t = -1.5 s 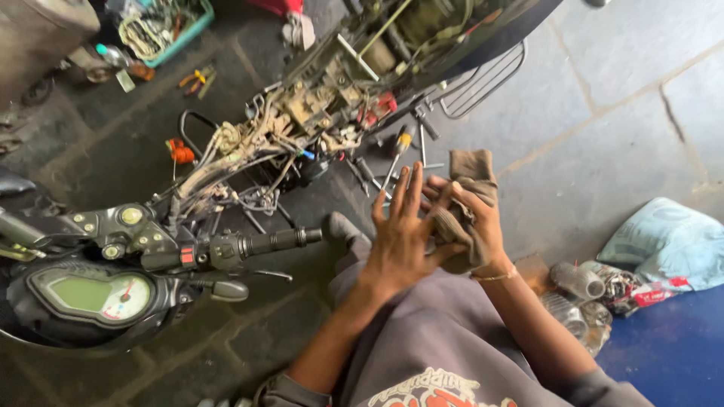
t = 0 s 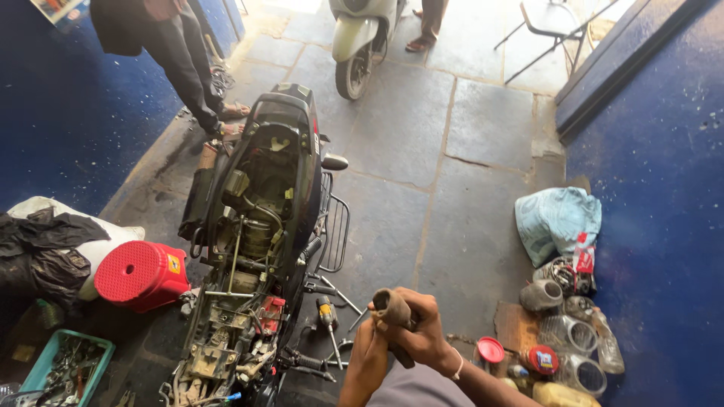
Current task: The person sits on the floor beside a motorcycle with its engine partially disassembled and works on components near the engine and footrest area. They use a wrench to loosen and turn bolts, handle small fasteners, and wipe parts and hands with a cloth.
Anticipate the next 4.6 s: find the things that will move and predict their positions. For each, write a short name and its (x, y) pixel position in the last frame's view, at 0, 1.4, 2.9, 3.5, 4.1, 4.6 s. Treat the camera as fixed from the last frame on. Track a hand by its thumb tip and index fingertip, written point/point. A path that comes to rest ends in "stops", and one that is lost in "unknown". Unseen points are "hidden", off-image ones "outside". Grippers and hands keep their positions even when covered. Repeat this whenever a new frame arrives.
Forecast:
brown cloth rag: (393, 314) (411, 347) (359, 331) (357, 347) (364, 330) (378, 299)
left hand: (380, 318)/(403, 327) outside/(353, 403) (330, 372)/(330, 365) (356, 360)/(345, 348) (366, 372)/(352, 339) (327, 387)/(348, 342)
right hand: (379, 324)/(374, 305) (418, 309)/(401, 321) (363, 344)/(354, 336) (347, 355)/(343, 344) (354, 325)/(352, 322) (373, 306)/(366, 302)

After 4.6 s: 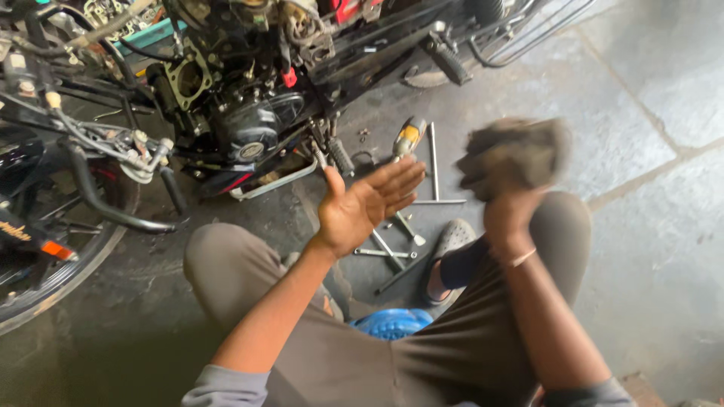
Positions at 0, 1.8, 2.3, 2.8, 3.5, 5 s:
brown cloth rag: (515, 156) hidden hidden (321, 203) (345, 273) (332, 263)
metal gear shift lever: (405, 226) (405, 226) (405, 226) (405, 226) (401, 206) (377, 154)
left hand: (325, 173)/(409, 163) (333, 286)/(317, 253) (311, 283)/(295, 255) (338, 203)/(338, 184) (364, 271)/(368, 243) (338, 143)/(353, 160)

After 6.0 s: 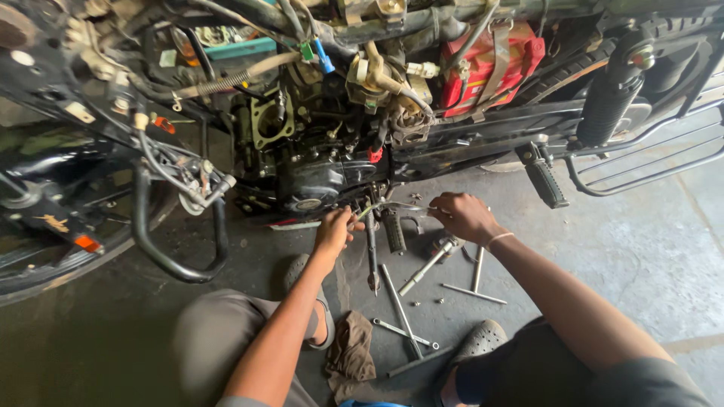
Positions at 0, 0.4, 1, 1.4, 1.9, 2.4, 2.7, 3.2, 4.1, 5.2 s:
metal gear shift lever: (390, 206) (381, 194) (374, 194) (376, 192) (381, 194) (380, 192) (383, 191) (382, 191) (391, 193) (391, 193)
left hand: (352, 200)/(360, 214) (344, 194)/(355, 202) (335, 206)/(349, 206) (315, 221)/(327, 216) (350, 246)/(358, 240) (379, 189)/(373, 188) (379, 190)/(371, 188) (377, 189)/(369, 193) (399, 208)/(379, 224) (389, 188)/(366, 197)
right hand: (428, 211)/(429, 207) (421, 202)/(424, 200) (420, 199)/(425, 199) (420, 195)/(430, 197) (428, 202)/(436, 195) (425, 205)/(426, 206) (423, 200)/(423, 208) (422, 198)/(420, 201) (484, 331)/(473, 320) (510, 246)/(507, 238)

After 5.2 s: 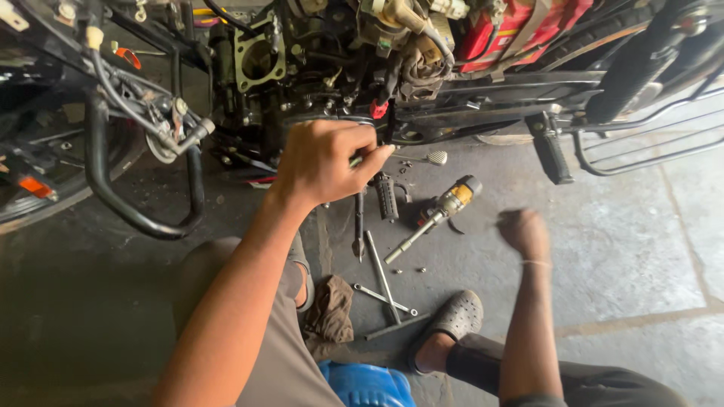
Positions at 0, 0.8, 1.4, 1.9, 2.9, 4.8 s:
T-handle socket wrench: hidden (421, 224) (376, 214) (368, 214) (365, 222) hidden
left hand: (390, 149)/(363, 158) (381, 196)/(360, 196) (347, 126)/(337, 112) (314, 121)/(305, 107) (322, 126)/(319, 117) (337, 137)/(328, 133)
right hand: (496, 220)/(494, 212) (490, 227)/(490, 207) (365, 219)/(351, 225) (354, 226)/(344, 225) (359, 226)/(345, 226) (375, 213)/(364, 210)

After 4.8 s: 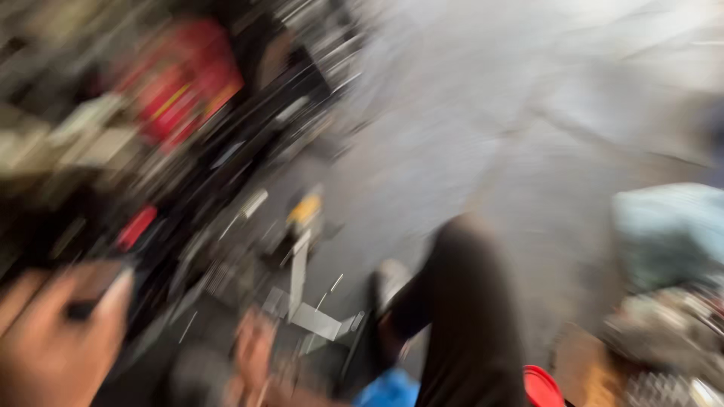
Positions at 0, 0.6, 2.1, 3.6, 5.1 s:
T-handle socket wrench: hidden (236, 297) (244, 310) (237, 309) (231, 304)
left hand: (130, 272)/(116, 277) (129, 276)/(114, 278) (136, 275)/(122, 277) (135, 278)/(123, 276) (144, 275)/(128, 276)
right hand: (255, 279)/(245, 284) (246, 302)/(237, 312) (251, 300)/(241, 313) (250, 301)/(242, 315) (247, 298)/(239, 309)

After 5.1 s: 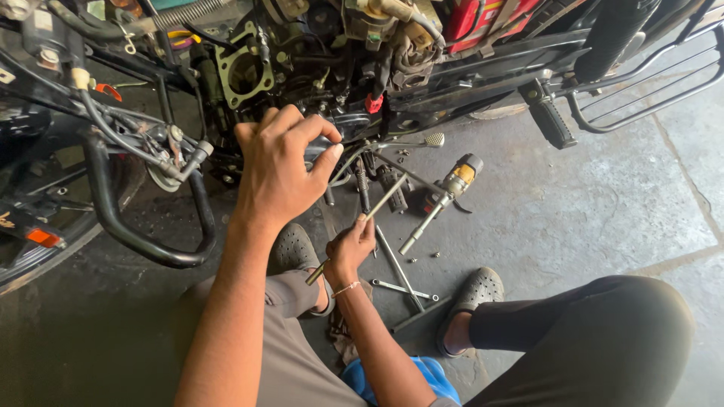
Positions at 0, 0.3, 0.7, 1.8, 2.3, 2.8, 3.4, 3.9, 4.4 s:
T-handle socket wrench: (371, 213) (369, 214) (366, 214) (377, 222) (374, 260) (371, 304) (343, 277) stops
left hand: (340, 147)/(331, 140) (342, 148)/(333, 140) (331, 148)/(323, 142) (323, 152)/(315, 145) (333, 175)/(343, 170) (389, 187)/(388, 176) (356, 142)/(349, 134) stops
right hand: (367, 216)/(357, 220) (365, 215)/(355, 221) (362, 211)/(351, 217) (376, 216)/(363, 219) (376, 268)/(379, 279) (376, 313)/(373, 295) (461, 239)/(452, 223) (484, 174)/(477, 155) (432, 151)/(433, 130)

